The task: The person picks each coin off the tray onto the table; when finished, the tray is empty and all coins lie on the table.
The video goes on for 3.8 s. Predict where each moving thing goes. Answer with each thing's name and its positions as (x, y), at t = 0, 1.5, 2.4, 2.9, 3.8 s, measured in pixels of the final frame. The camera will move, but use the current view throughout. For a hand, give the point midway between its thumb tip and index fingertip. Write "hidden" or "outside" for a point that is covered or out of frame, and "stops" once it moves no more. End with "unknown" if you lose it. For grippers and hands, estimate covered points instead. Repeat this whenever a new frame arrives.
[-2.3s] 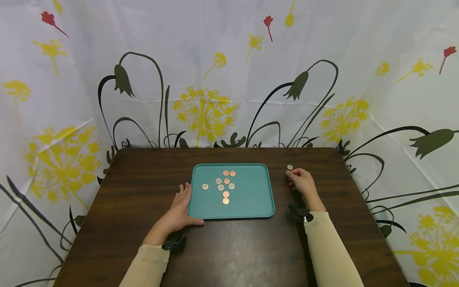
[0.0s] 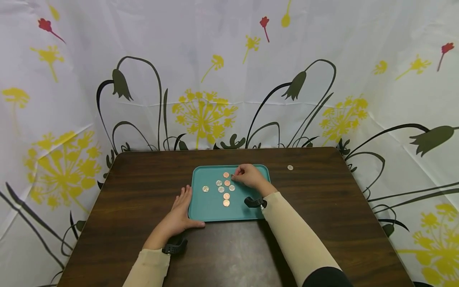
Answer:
copper coin: (235, 176) (298, 166) stops
right hand: (225, 177) (288, 166) (289, 167) (274, 167) (224, 186)

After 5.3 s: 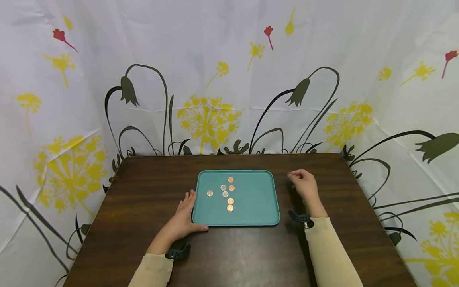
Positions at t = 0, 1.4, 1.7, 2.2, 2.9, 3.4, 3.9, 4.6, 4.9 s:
silver coin: (290, 175) (308, 172) stops
copper coin: (232, 188) (232, 188) (232, 188) (232, 188) (232, 188) (235, 190) (256, 177) (318, 169) (316, 171)
right hand: (279, 174) (300, 172) (301, 173) (284, 174) (224, 186) (225, 190) (246, 177) (310, 169) (307, 170)

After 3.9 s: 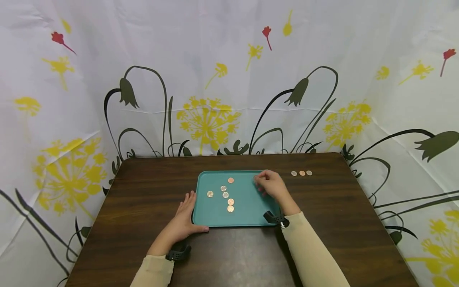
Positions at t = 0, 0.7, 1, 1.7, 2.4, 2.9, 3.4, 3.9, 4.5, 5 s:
copper coin: (256, 177) (318, 169) (316, 171) stops
copper coin: (231, 202) (231, 202) (231, 202) (231, 202) (231, 202) (231, 202) (231, 202) (233, 204) (233, 204) (273, 176)
right hand: (246, 178) (310, 169) (307, 170) (308, 170) (299, 167) (230, 193) (221, 201) (222, 204) (224, 204) (264, 178)

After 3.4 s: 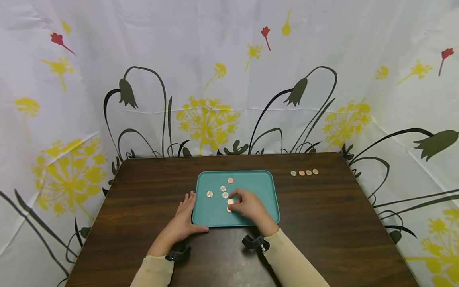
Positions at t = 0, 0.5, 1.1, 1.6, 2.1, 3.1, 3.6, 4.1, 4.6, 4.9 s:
copper coin: (230, 202) (233, 204) (232, 204) (273, 176) (295, 181) stops
right hand: (220, 201) (222, 204) (223, 204) (263, 177) (286, 180) (288, 181) (274, 180) (225, 188) (219, 193) (220, 192)

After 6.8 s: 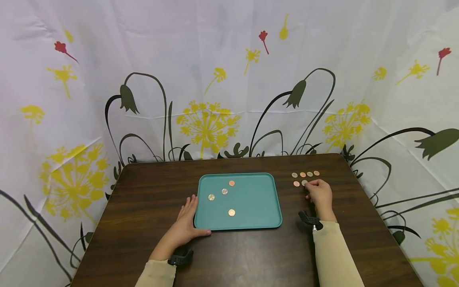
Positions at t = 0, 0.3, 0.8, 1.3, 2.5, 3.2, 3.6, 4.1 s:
copper coin: (232, 212) (232, 212) (232, 212) (232, 212) (234, 213) (306, 183) (315, 185) (314, 185)
right hand: (295, 183) (296, 183) (296, 183) (276, 186) (226, 212) (293, 181) (305, 185) (305, 182)

